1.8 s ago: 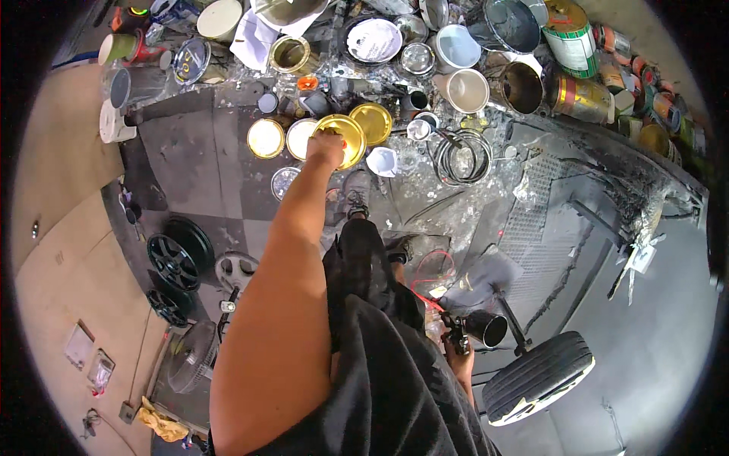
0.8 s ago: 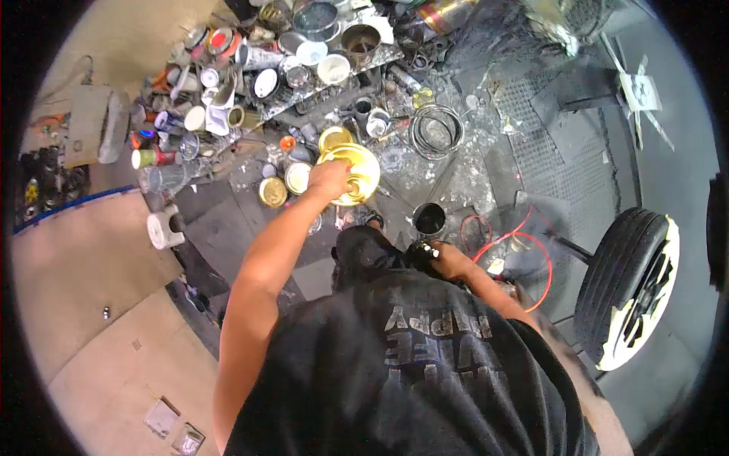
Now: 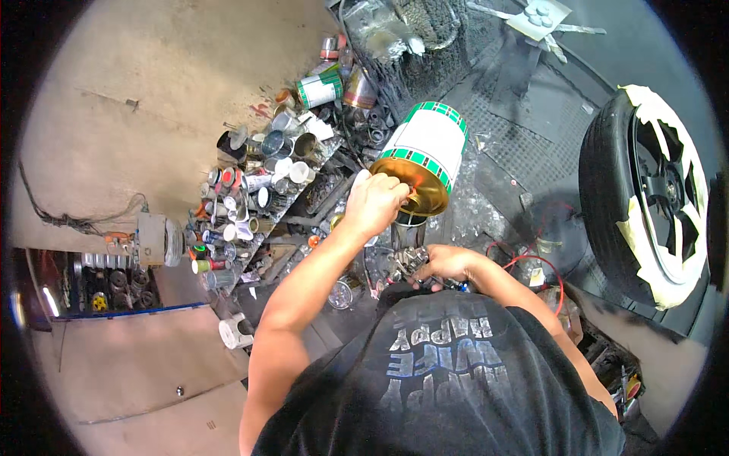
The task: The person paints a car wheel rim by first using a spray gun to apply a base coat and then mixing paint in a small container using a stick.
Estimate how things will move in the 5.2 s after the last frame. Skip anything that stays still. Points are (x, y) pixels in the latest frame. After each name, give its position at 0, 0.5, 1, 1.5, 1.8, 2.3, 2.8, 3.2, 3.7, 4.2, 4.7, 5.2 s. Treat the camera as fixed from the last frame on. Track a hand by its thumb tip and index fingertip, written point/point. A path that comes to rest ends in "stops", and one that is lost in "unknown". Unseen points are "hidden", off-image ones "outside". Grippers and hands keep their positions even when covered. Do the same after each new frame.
green and white can with gold top: (419, 160) (423, 138) (412, 124) (408, 126) (403, 151) (354, 245) (335, 323) (336, 330) (341, 327) (350, 338) (335, 309) (354, 244)
spray gun with black cup and red hose: (410, 251) (400, 245) (393, 243) (393, 245) (394, 251) (440, 244) (413, 173) (344, 130) (300, 114) (310, 96) (452, 64) (500, 124)
left hand: (405, 200)/(399, 196) (391, 202)/(393, 199) (375, 202)/(376, 203) (374, 205)/(372, 206) (380, 198)/(375, 198) (351, 238)/(356, 236) (326, 317)/(342, 318) (333, 329)/(338, 334) (340, 329)/(343, 331) (347, 334)/(353, 335) (341, 305)/(344, 307) (362, 242)/(357, 241)
right hand: (417, 282)/(409, 277) (407, 281)/(393, 272) (402, 278)/(389, 273) (406, 278)/(391, 269) (404, 280)/(390, 272) (441, 272)/(434, 256) (407, 197)/(410, 186) (356, 151)/(354, 139) (318, 123)/(320, 114) (311, 118)/(316, 112) (433, 91)/(435, 80) (480, 148)/(484, 130)

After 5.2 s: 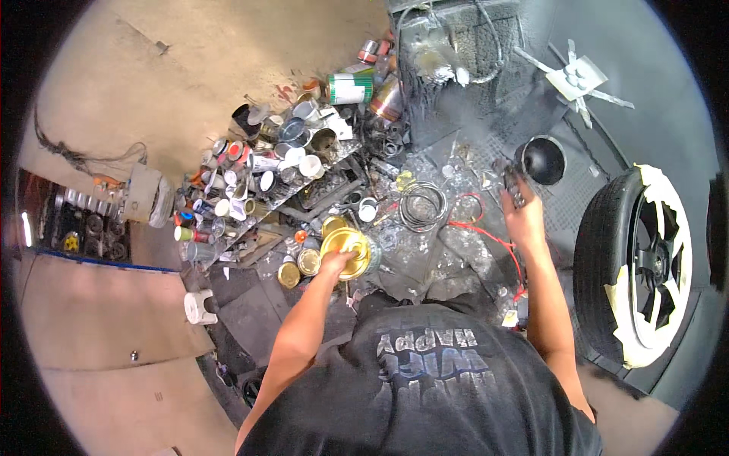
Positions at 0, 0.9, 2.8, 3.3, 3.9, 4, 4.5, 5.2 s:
green and white can with gold top: (346, 252) (406, 187) (365, 123) (371, 236) (310, 295) (305, 290) (292, 280) (294, 282)
spray gun with black cup and red hose: (526, 173) (403, 272) (362, 252) (405, 277) (422, 274) (408, 267) (367, 232) (273, 213)
left hand: (356, 252)/(350, 249) (391, 222)/(387, 217) (335, 212)/(334, 210) (381, 240)/(374, 234) (317, 301)/(315, 302) (314, 299)/(311, 295) (305, 283)/(298, 280) (284, 229)/(297, 215)
right hand: (503, 192)/(509, 175) (409, 306)/(399, 297) (378, 281)/(361, 273) (410, 300)/(405, 287) (419, 295)/(421, 286) (406, 285)/(405, 272) (366, 254)/(367, 241) (275, 227)/(275, 215)

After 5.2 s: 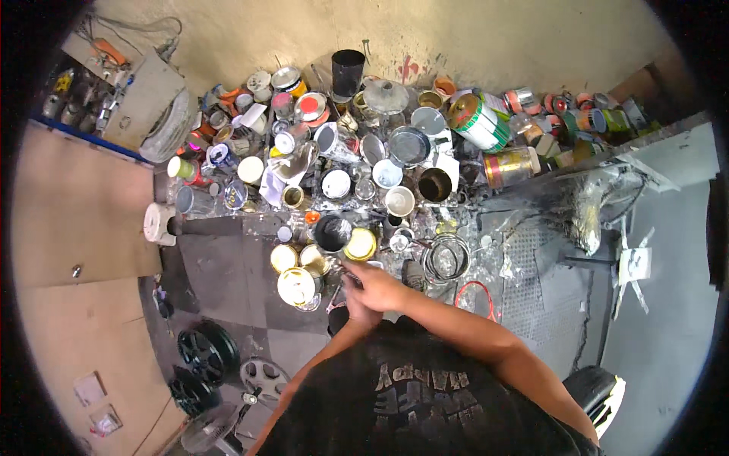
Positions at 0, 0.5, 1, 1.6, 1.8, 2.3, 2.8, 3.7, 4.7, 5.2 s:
spray gun with black cup and red hose: (339, 251) (298, 316) (311, 339) (332, 366) (332, 366) (324, 374) (336, 374) (352, 279) (467, 299) (479, 301)
small yellow-handled brush: hidden hidden hidden hidden hidden hidden (403, 255) (452, 270) (505, 314) (526, 318)
left hand: (342, 274)/(363, 261) (314, 318)/(322, 311) (327, 340)/(333, 332) (340, 365)/(342, 353) (342, 369)/(344, 357) (335, 373)/(337, 361) (345, 377)/(348, 365) (342, 308)/(355, 310) (446, 321)/(449, 320) (460, 325)/(459, 321)
right hand: (346, 288)/(345, 262) (462, 286)/(463, 278) (450, 273)/(452, 271) (413, 272)/(413, 260) (427, 259)/(426, 254) (418, 280)/(417, 267) (406, 271)/(410, 262) (445, 272)/(447, 261) (512, 312)/(510, 306) (538, 312)/(534, 308)

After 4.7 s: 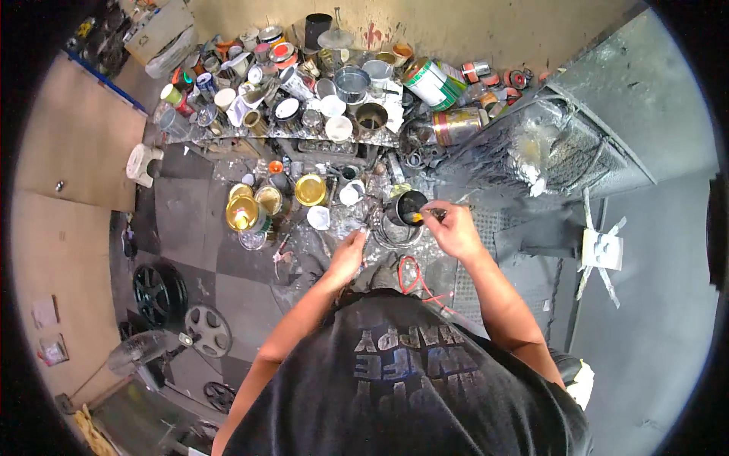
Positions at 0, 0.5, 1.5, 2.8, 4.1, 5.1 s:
spray gun with black cup and red hose: (390, 215) (402, 220) (406, 233) (402, 235) stops
small yellow-handled brush: (420, 217) (446, 225) (459, 248) (436, 244) (455, 255) (435, 246)
left hand: (364, 233)/(370, 238) (378, 239)/(382, 243) (383, 250)/(380, 249) (377, 251)/(379, 253) (379, 253)/(376, 252) (374, 254)/(377, 261)
right hand: (427, 213)/(428, 211) (458, 216)/(456, 217) (469, 248)/(465, 243) (443, 246)/(440, 242) (466, 257)/(461, 253) (441, 251)/(439, 244)

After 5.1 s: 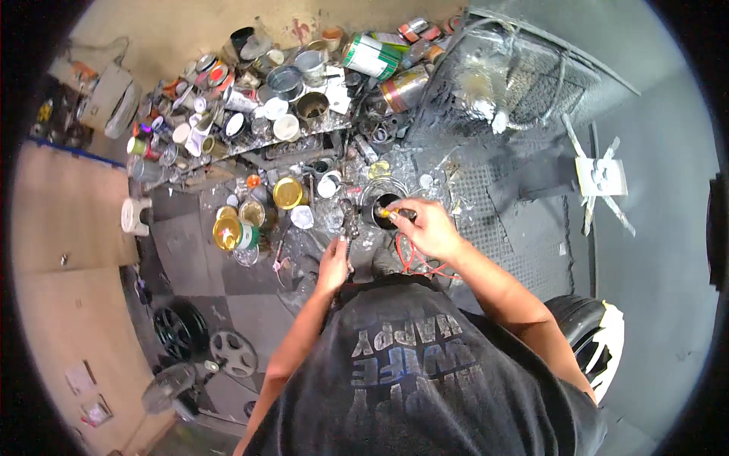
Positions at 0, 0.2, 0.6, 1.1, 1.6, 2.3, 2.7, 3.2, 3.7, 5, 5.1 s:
small yellow-handled brush: (388, 213) (406, 199) (420, 209) (411, 212) (409, 215) (407, 200) (386, 216) (393, 206) (398, 199) (412, 203) (404, 225)
left hand: (342, 237)/(350, 243) (348, 234)/(353, 241) (355, 230)/(355, 233) (350, 230)/(350, 231) (353, 232)/(353, 232) (352, 234)/(355, 233) (350, 236)/(351, 235) stops
right hand: (395, 217)/(394, 211) (413, 201)/(413, 196) (429, 197)/(427, 199) (423, 207)/(419, 209) (423, 214)/(418, 212) (417, 202)/(413, 196) (394, 222)/(388, 212) (398, 210)/(399, 203) (407, 197)/(405, 196) (421, 210)/(419, 205) (414, 227)/(413, 223)

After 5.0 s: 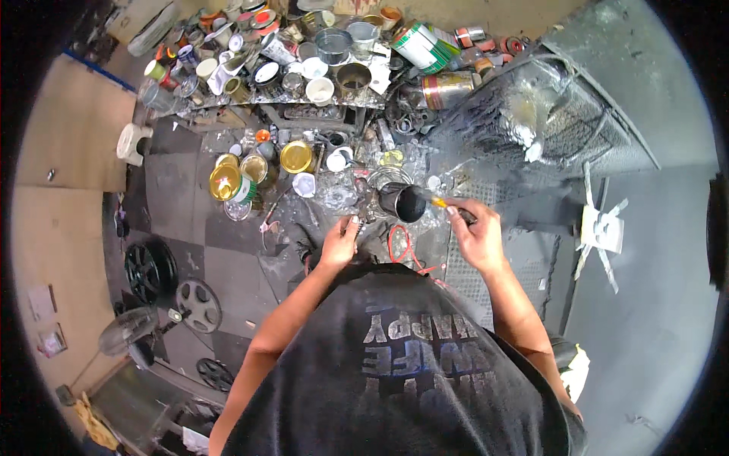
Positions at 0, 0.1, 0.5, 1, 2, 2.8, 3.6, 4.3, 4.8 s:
spray gun with black cup and red hose: (383, 205) (383, 205) (384, 210) (363, 202) (385, 200) (378, 203) (385, 208) (384, 208) (376, 210)
small yellow-handled brush: (441, 204) (428, 223) (439, 207) (416, 204) (414, 195) (422, 210) (450, 209) (424, 219) (415, 215)
left hand: (355, 218)/(357, 219) (355, 219)/(358, 219) (353, 220)/(358, 226) (338, 221)/(343, 227) (358, 216)/(354, 214) (354, 220)/(354, 221) (358, 223)/(355, 226) (356, 218)/(360, 225) (348, 219)/(354, 230)
right hand: (449, 214)/(447, 208) (438, 228)/(437, 224) (445, 211)/(444, 206) (416, 211)/(416, 206) (427, 200)/(424, 193) (433, 218)/(429, 209) (462, 219)/(461, 213) (427, 223)/(428, 216) (417, 220)/(418, 216)

